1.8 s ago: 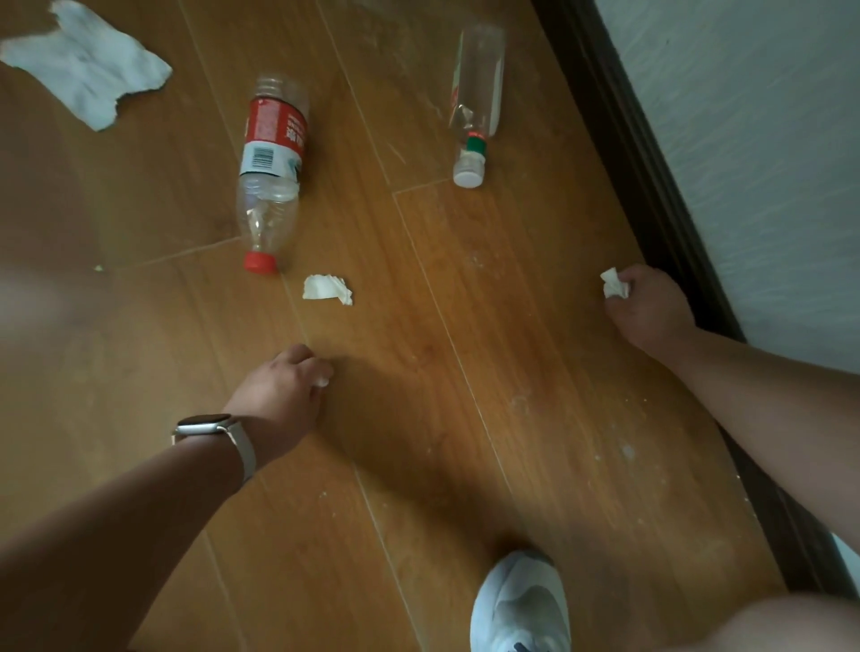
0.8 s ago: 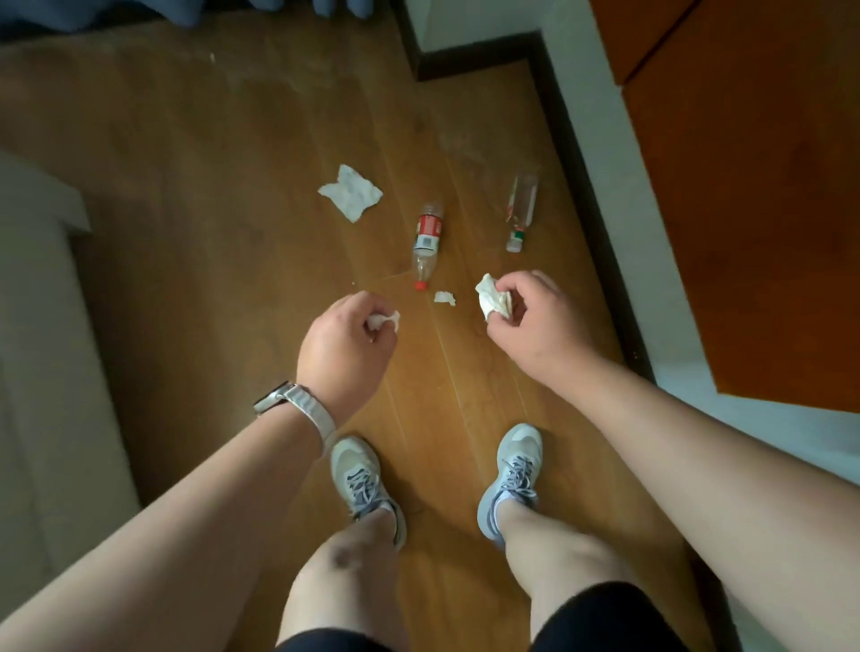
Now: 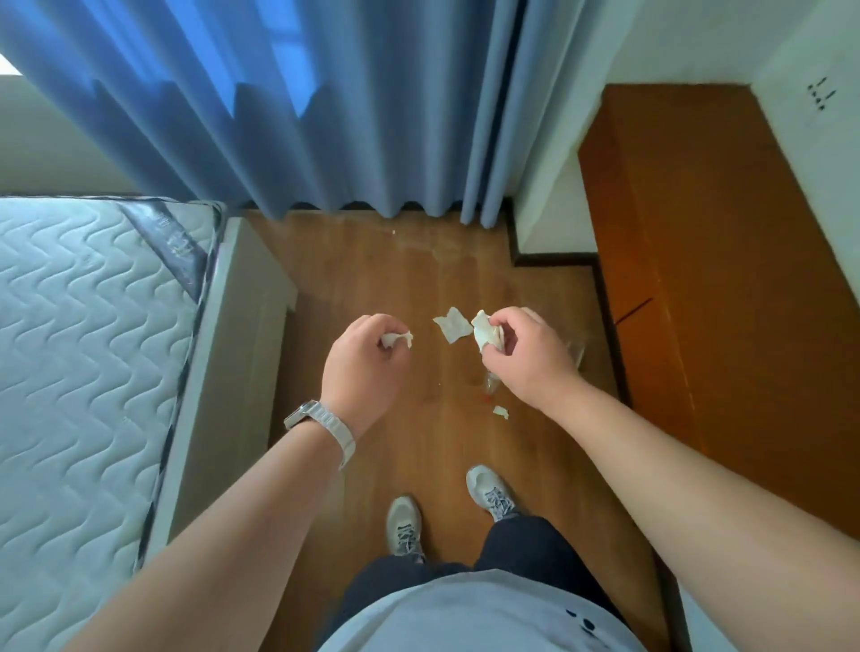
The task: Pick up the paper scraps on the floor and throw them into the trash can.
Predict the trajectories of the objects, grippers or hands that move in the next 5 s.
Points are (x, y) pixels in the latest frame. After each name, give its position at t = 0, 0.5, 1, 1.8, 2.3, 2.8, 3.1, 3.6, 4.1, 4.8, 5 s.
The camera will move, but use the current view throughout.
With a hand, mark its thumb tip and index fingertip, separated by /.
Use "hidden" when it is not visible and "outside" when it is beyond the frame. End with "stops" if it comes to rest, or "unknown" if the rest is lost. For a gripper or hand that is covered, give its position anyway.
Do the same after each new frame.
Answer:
small white paper scrap: (396, 339) (368, 358) outside hidden hidden hidden hidden hidden hidden outside outside
crumpled white paper wad: (486, 332) (451, 297) (328, 516) hidden hidden hidden hidden hidden hidden outside outside
left hand: (396, 343)/(406, 338) (371, 362)/(378, 355) outside unknown
right hand: (488, 343)/(488, 323) (448, 313)/(440, 296) (327, 506)/(303, 485) outside unknown

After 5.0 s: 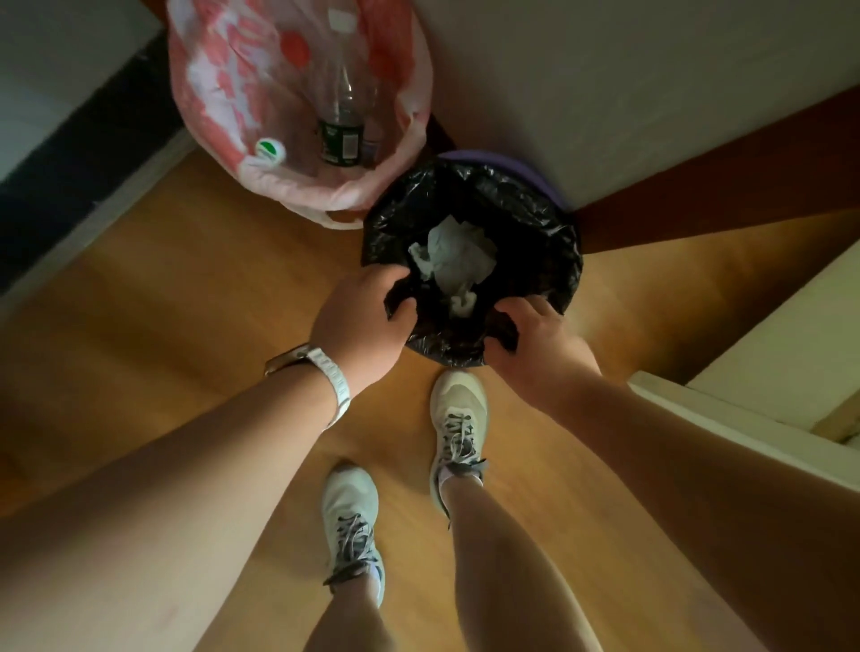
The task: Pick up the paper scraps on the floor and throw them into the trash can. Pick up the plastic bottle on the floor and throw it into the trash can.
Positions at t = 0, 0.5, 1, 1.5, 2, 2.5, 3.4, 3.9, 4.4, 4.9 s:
left hand: (410, 294)/(407, 266) (339, 398)/(341, 269) unknown
right hand: (488, 333)/(498, 295) (475, 448)/(518, 338) unknown

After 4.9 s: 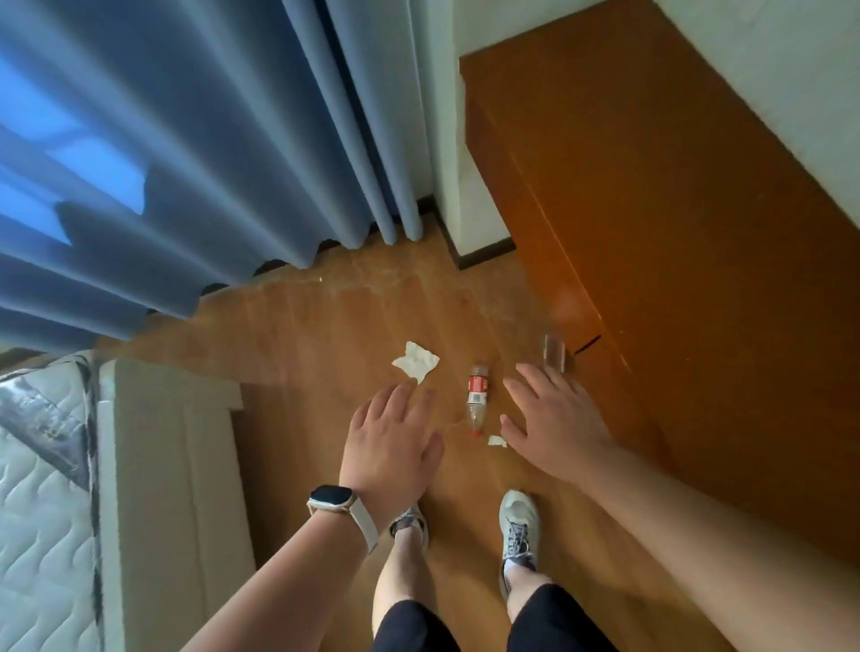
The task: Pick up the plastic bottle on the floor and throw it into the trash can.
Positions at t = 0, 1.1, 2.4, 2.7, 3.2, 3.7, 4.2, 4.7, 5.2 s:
red-capped plastic bottle: (477, 398) (482, 394) (405, 364) (356, 322) (357, 308) (536, 409) outside hidden hidden
clear square bottle with white cap: (554, 354) (555, 360) (478, 348) (452, 332) (488, 342) (733, 598) outside hidden hidden
left hand: (437, 437)/(431, 395) (493, 397)/(476, 379) (415, 366)/(395, 338) (366, 330)/(348, 302) (365, 318)/(357, 275) (560, 454)/(578, 364) outside unknown
right hand: (501, 415)/(504, 377) (542, 361)/(565, 350) (459, 353)/(484, 331) (425, 338)/(458, 309) (439, 348)/(503, 322) (677, 613)/(812, 624) unknown

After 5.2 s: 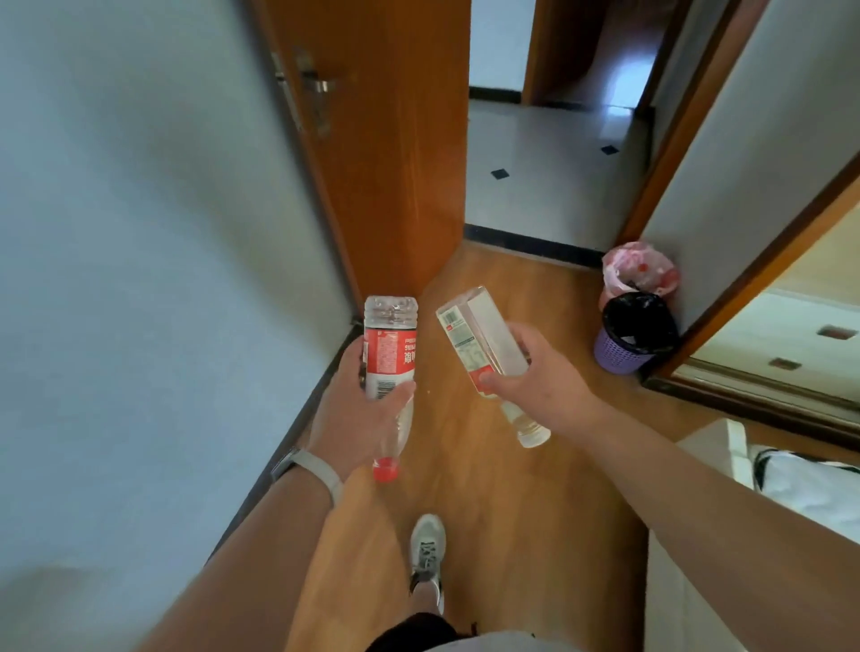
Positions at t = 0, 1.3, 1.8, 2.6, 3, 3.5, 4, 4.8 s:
red-capped plastic bottle: (390, 380) (538, 211) (598, 167) (638, 157) (642, 166) (656, 177) (631, 238) (618, 281)
clear square bottle with white cap: (489, 358) (630, 185) (721, 142) (725, 117) (719, 131) (727, 152) (686, 221) (652, 265)
left hand: (413, 377)/(382, 337) (572, 174)/(560, 153) (644, 130)/(631, 109) (670, 107)/(668, 99) (674, 116)/(676, 111) (693, 132)/(692, 127) (661, 204)/(665, 204) (642, 252)/(638, 252)
right hand: (474, 376)/(498, 324) (615, 190)/(648, 180) (703, 147)/(735, 143) (711, 130)/(743, 135) (707, 139)/(735, 150) (716, 153)/(734, 166) (679, 219)/(691, 235) (651, 264)/(662, 281)

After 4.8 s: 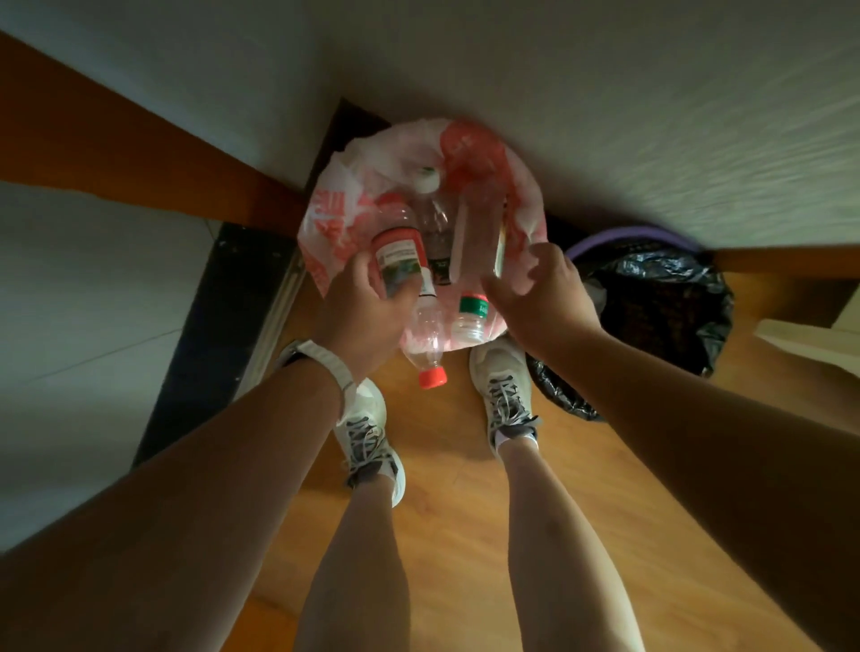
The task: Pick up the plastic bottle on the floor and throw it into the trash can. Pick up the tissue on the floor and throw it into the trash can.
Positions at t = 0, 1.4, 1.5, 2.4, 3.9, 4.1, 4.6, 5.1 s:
red-capped plastic bottle: (407, 282) (427, 277) (427, 277) (427, 277) hidden hidden hidden hidden

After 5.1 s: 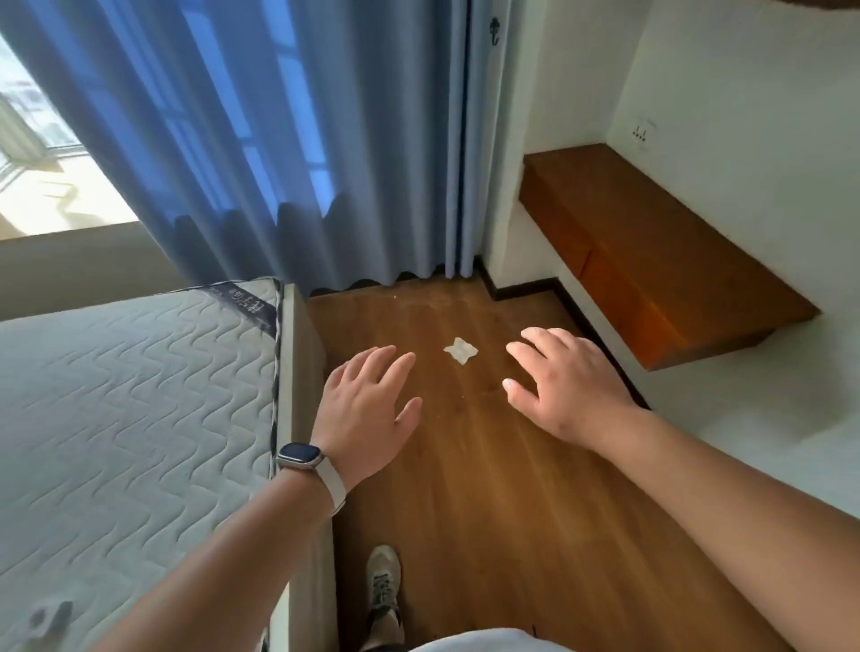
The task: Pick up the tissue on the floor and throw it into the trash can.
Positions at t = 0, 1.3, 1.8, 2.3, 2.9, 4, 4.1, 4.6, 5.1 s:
large white tissue: (461, 351) (461, 351) (461, 351) (461, 351) (461, 351) (482, 332) (487, 322) (510, 251) (558, 185)
small torn tissue piece: (521, 406) (521, 406) (521, 406) (521, 406) (521, 406) (515, 361) (516, 350) (537, 274) (573, 209)
left hand: (417, 398)/(407, 358) (457, 234)/(463, 218) (476, 243)/(483, 232) (479, 297)/(484, 291) (465, 354)/(468, 346) (477, 333)/(478, 333) (481, 323)/(482, 323) (503, 253)/(506, 253) (551, 189)/(555, 189)
right hand: (507, 380)/(513, 350) (505, 240)/(515, 238) (533, 256)/(540, 263) (523, 313)/(531, 316) (517, 397)/(525, 395) (514, 358)/(513, 358) (514, 346)/(514, 347) (534, 269)/(534, 269) (569, 203)/(566, 202)

